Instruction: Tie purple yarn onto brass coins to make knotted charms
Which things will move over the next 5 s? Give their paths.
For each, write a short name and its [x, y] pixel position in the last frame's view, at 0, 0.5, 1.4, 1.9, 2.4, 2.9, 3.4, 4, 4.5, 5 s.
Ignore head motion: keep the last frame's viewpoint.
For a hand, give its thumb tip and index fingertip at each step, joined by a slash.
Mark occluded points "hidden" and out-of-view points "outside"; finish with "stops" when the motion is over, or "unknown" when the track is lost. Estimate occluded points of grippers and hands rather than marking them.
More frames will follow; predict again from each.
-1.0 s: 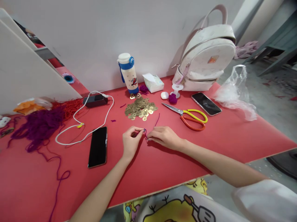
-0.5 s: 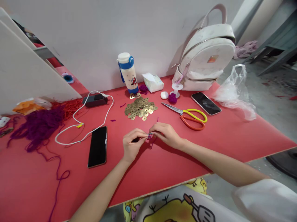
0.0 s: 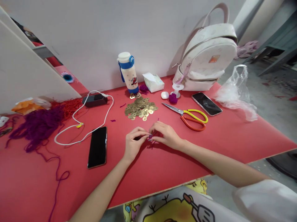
brass coin charm with purple yarn: [150, 137] [151, 136] [149, 134] [152, 138] [144, 130] [145, 132] [150, 131] [150, 130] [150, 132] [150, 133]
left hand: [149, 135]/[151, 136] [150, 135]/[152, 136] [146, 132]/[148, 133] [151, 137]/[150, 139] [142, 129]/[142, 129] [144, 131]/[145, 131] [148, 133]/[149, 133] stops
right hand: [149, 138]/[151, 135] [154, 128]/[153, 132] [153, 133]/[151, 135] [155, 129]/[153, 130] [149, 138]/[144, 133] [146, 143]/[148, 144] [155, 128]/[154, 135] [156, 123]/[156, 130] [159, 127]/[157, 136] [152, 130]/[150, 130]

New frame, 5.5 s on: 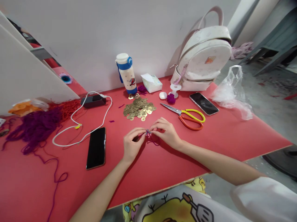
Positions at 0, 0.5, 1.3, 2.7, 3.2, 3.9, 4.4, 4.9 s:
brass coin charm with purple yarn: [148, 133] [147, 133] [148, 134] [147, 132] [146, 131] [141, 127] [146, 131] [150, 133]
left hand: [146, 133]/[148, 133] [145, 133]/[147, 133] [146, 134]/[148, 135] [146, 133]/[147, 133] [143, 131]/[143, 130] [140, 129]/[138, 127] [145, 132]/[144, 131] [150, 136]/[148, 133]
right hand: [149, 130]/[149, 132] [150, 131]/[148, 132] [149, 132]/[149, 132] [159, 121]/[161, 128] [151, 130]/[150, 127] [158, 120]/[152, 120] [146, 139]/[146, 139] [148, 137]/[151, 141]

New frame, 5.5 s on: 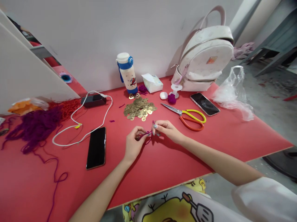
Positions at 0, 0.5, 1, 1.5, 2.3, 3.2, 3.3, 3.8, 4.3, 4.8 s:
left hand: [148, 134]/[145, 134] [150, 134]/[147, 132] [145, 130]/[147, 132] [144, 130]/[145, 133] [145, 132]/[146, 134] [144, 132]/[145, 134] [141, 129]/[142, 130] [145, 131]/[146, 133] [147, 133]/[149, 133] [148, 133]/[150, 132]
right hand: [154, 126]/[154, 134] [161, 121]/[165, 130] [162, 113]/[162, 114] [148, 136]/[148, 141] [148, 137]/[151, 143] [158, 116]/[152, 121] [152, 127]/[147, 132] [145, 142]/[145, 137] [152, 133]/[151, 138] [154, 127]/[152, 131]

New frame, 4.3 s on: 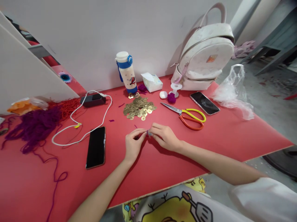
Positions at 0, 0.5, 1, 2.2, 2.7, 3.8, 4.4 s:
right hand: [151, 133]/[150, 137] [153, 126]/[151, 131] [153, 125]/[151, 129] [150, 133]/[153, 131] [159, 114]/[159, 114] [149, 133]/[147, 134] [155, 121]/[157, 130]

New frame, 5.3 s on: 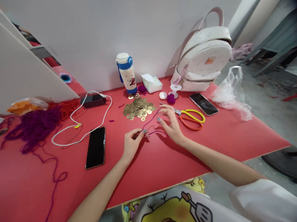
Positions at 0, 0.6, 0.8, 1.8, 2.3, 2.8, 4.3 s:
brass coin charm with purple yarn: [147, 132] [143, 137] [144, 137] [146, 137] [147, 136] [148, 136] [146, 132]
left hand: [147, 130]/[147, 135] [143, 128]/[149, 129] [143, 127]/[149, 128] [153, 135]/[153, 125] [152, 135]/[143, 121] [149, 131]/[143, 120] [144, 128]/[144, 133]
right hand: [158, 119]/[157, 115] [154, 123]/[150, 115] [149, 133]/[145, 130] [150, 129]/[149, 127] [151, 130]/[151, 134] [161, 115]/[166, 123] [149, 135]/[150, 133]

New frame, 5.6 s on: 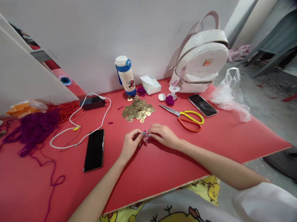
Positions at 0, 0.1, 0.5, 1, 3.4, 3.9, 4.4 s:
brass coin charm with purple yarn: [145, 136] [145, 136] [145, 136] [146, 134] [140, 140] stops

